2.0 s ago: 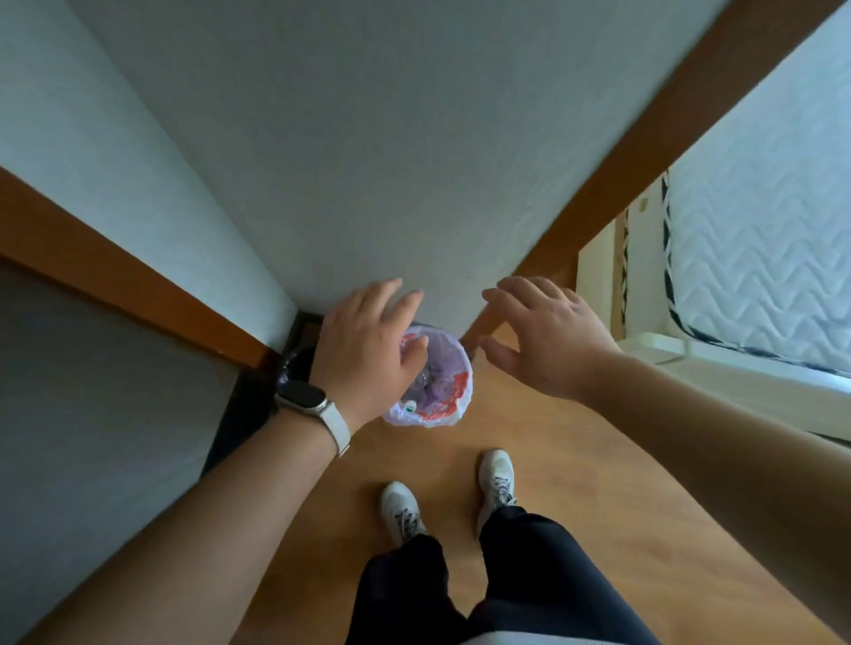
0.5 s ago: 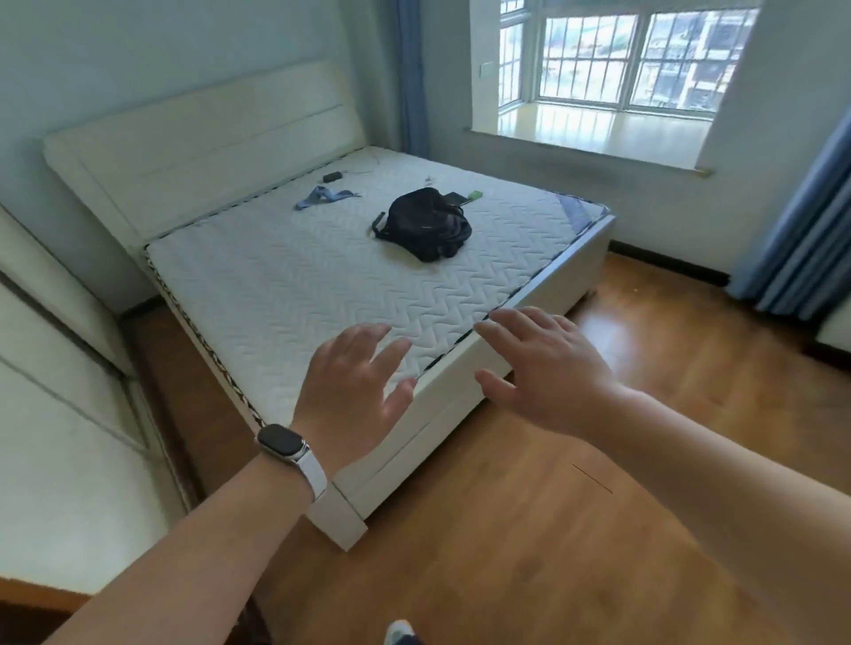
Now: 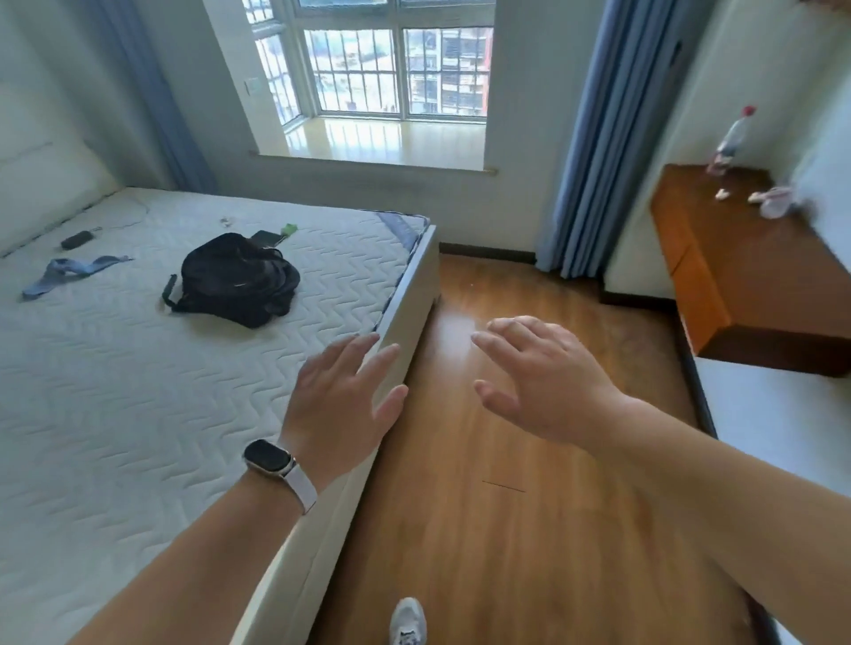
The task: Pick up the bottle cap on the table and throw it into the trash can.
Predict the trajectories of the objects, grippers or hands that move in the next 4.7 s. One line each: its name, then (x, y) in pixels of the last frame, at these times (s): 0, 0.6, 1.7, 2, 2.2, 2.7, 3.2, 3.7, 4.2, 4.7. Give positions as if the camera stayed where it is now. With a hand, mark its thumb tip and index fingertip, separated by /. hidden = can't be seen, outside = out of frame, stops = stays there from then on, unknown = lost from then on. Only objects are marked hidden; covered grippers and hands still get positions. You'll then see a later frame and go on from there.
left hand: (400, 388)/(390, 353) (436, 244)/(441, 226) (606, 145)/(610, 133) (612, 132)/(619, 124) (614, 127)/(623, 117) (659, 122)/(669, 121) (715, 145)/(724, 142) (724, 170)/(732, 169) (727, 192)/(739, 192) (725, 179)/(729, 181)
right hand: (480, 385)/(484, 342) (492, 246)/(510, 231) (652, 151)/(664, 149) (652, 138)/(668, 138) (651, 118)/(668, 122) (690, 131)/(707, 132) (744, 145)/(754, 148) (752, 177)/(760, 178) (765, 199)/(760, 197) (751, 187)/(751, 188)

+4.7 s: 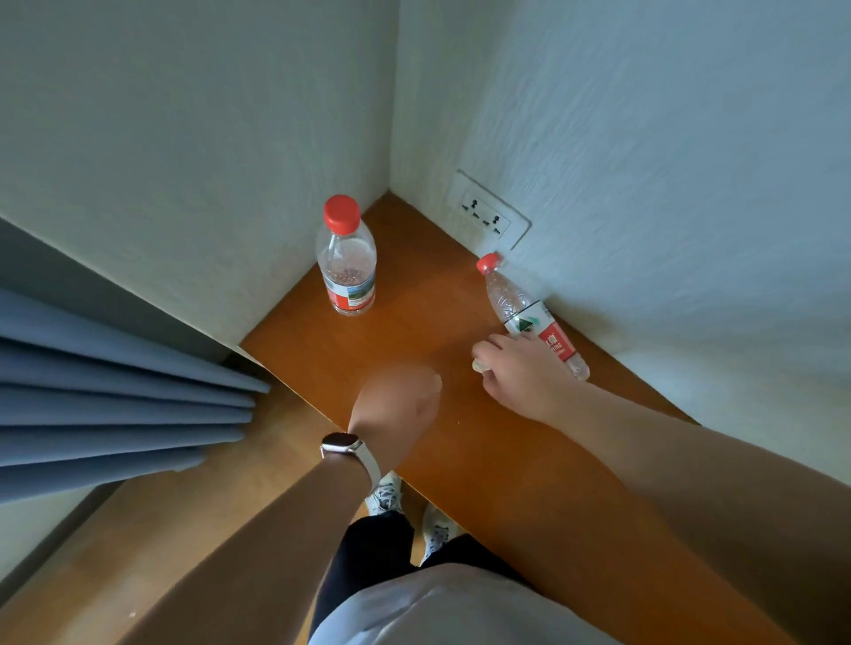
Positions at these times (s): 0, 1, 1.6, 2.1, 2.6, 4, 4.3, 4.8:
small white paper ball: (437, 383) outside outside outside outside hidden hidden hidden
crumpled white tissue: (479, 366) outside outside outside hidden hidden hidden hidden
left hand: (432, 391)/(432, 373) outside outside outside outside unknown
right hand: (486, 370)/(479, 362) outside outside outside unknown

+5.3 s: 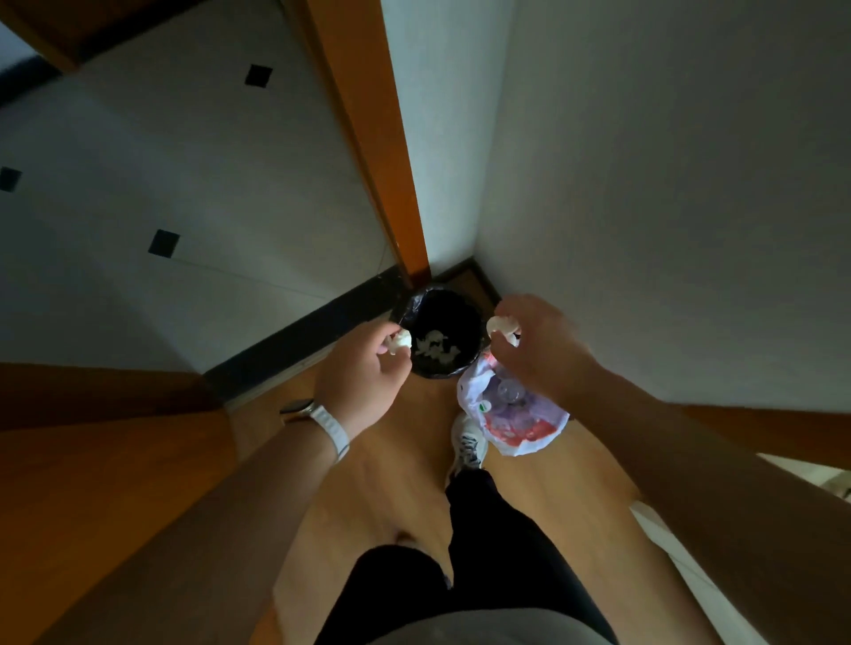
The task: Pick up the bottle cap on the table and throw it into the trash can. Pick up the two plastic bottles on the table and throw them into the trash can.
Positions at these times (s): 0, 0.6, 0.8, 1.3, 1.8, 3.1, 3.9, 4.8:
small white paper ball: (400, 340) (407, 326) (409, 324) hidden hidden hidden hidden hidden
crumpled white tissue: (504, 328) (466, 324) (460, 330) hidden hidden hidden hidden hidden
left hand: (407, 350)/(404, 332) (406, 330)/(408, 324) (410, 327)/(411, 323) (420, 328)/(422, 317) (399, 284)/(405, 265) outside unknown
right hand: (496, 331)/(493, 314) (463, 325)/(463, 316) (459, 332)/(460, 322) (449, 334)/(455, 325) (429, 303)/(444, 293) unknown

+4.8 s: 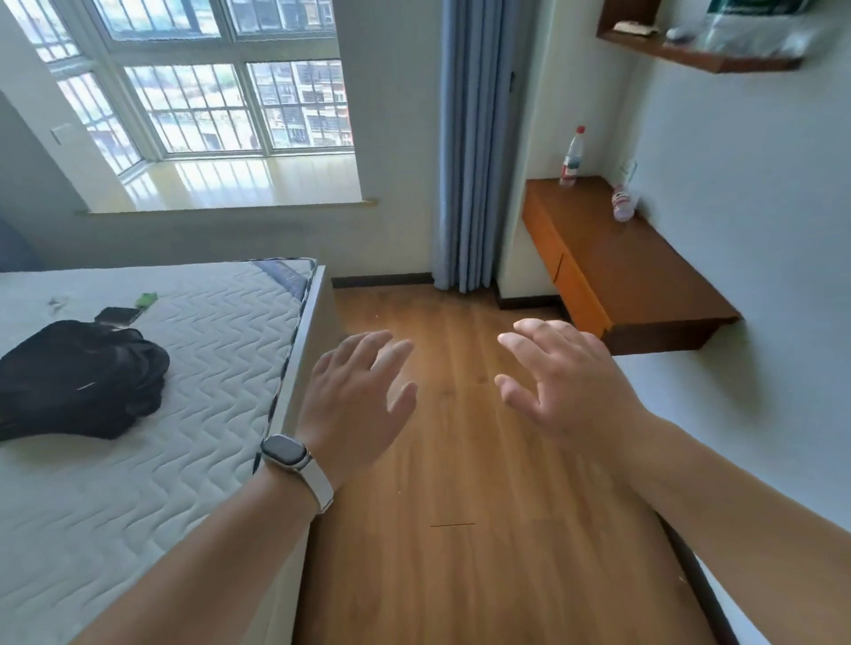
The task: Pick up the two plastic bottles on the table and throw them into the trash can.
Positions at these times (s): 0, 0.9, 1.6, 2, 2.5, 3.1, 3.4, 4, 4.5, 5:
red-capped plastic bottle with landscape label: (572, 158) (572, 158) (572, 158) (572, 158) (572, 158) (572, 158) (572, 158) (576, 156) (593, 156) (625, 149)
red-capped plastic bottle with green-logo label: (622, 202) (622, 202) (622, 202) (622, 202) (622, 202) (622, 202) (622, 202) (623, 201) (621, 192) (645, 178)
left hand: (409, 383)/(402, 346) (553, 231)/(542, 214) (508, 162)/(508, 153) (518, 156)/(520, 146) (548, 143)/(547, 140) (581, 153)/(580, 150) (578, 156)/(574, 154) (579, 164)/(571, 157) (589, 163)/(588, 157) (611, 161)/(618, 152)
right hand: (503, 376)/(506, 343) (617, 220)/(612, 214) (548, 155)/(555, 157) (553, 147)/(560, 150) (571, 142)/(575, 144) (607, 159)/(613, 162) (612, 178)/(624, 177) (610, 198)/(629, 199) (606, 191)/(623, 189) (623, 180)/(642, 174)

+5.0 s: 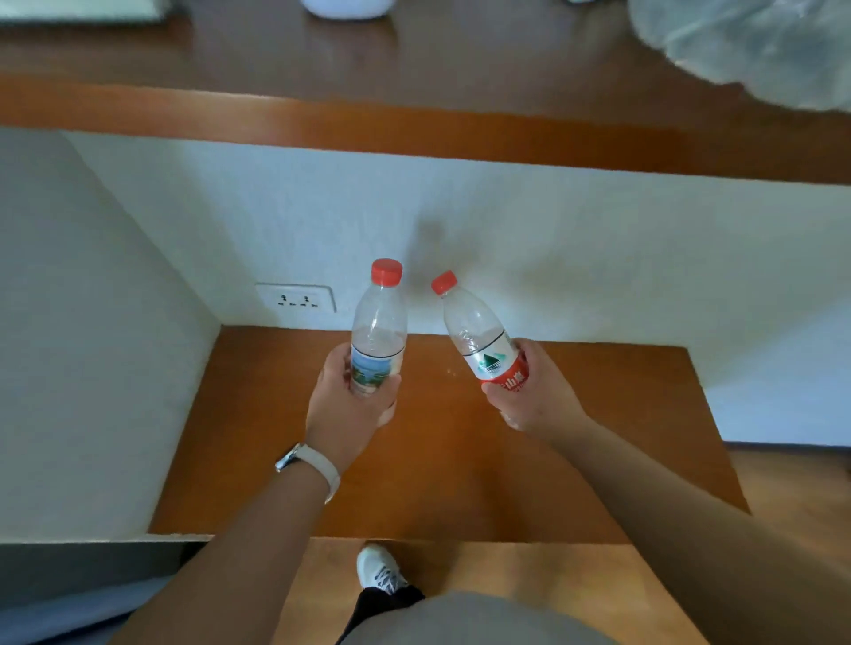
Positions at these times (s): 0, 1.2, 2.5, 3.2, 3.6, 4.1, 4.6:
red-capped plastic bottle with landscape label: (378, 332) outside outside outside outside outside outside
red-capped plastic bottle with green-logo label: (483, 342) outside outside outside outside outside outside
left hand: (397, 380)/(367, 347) outside outside outside outside outside outside
right hand: (485, 391)/(500, 354) outside outside outside outside outside outside

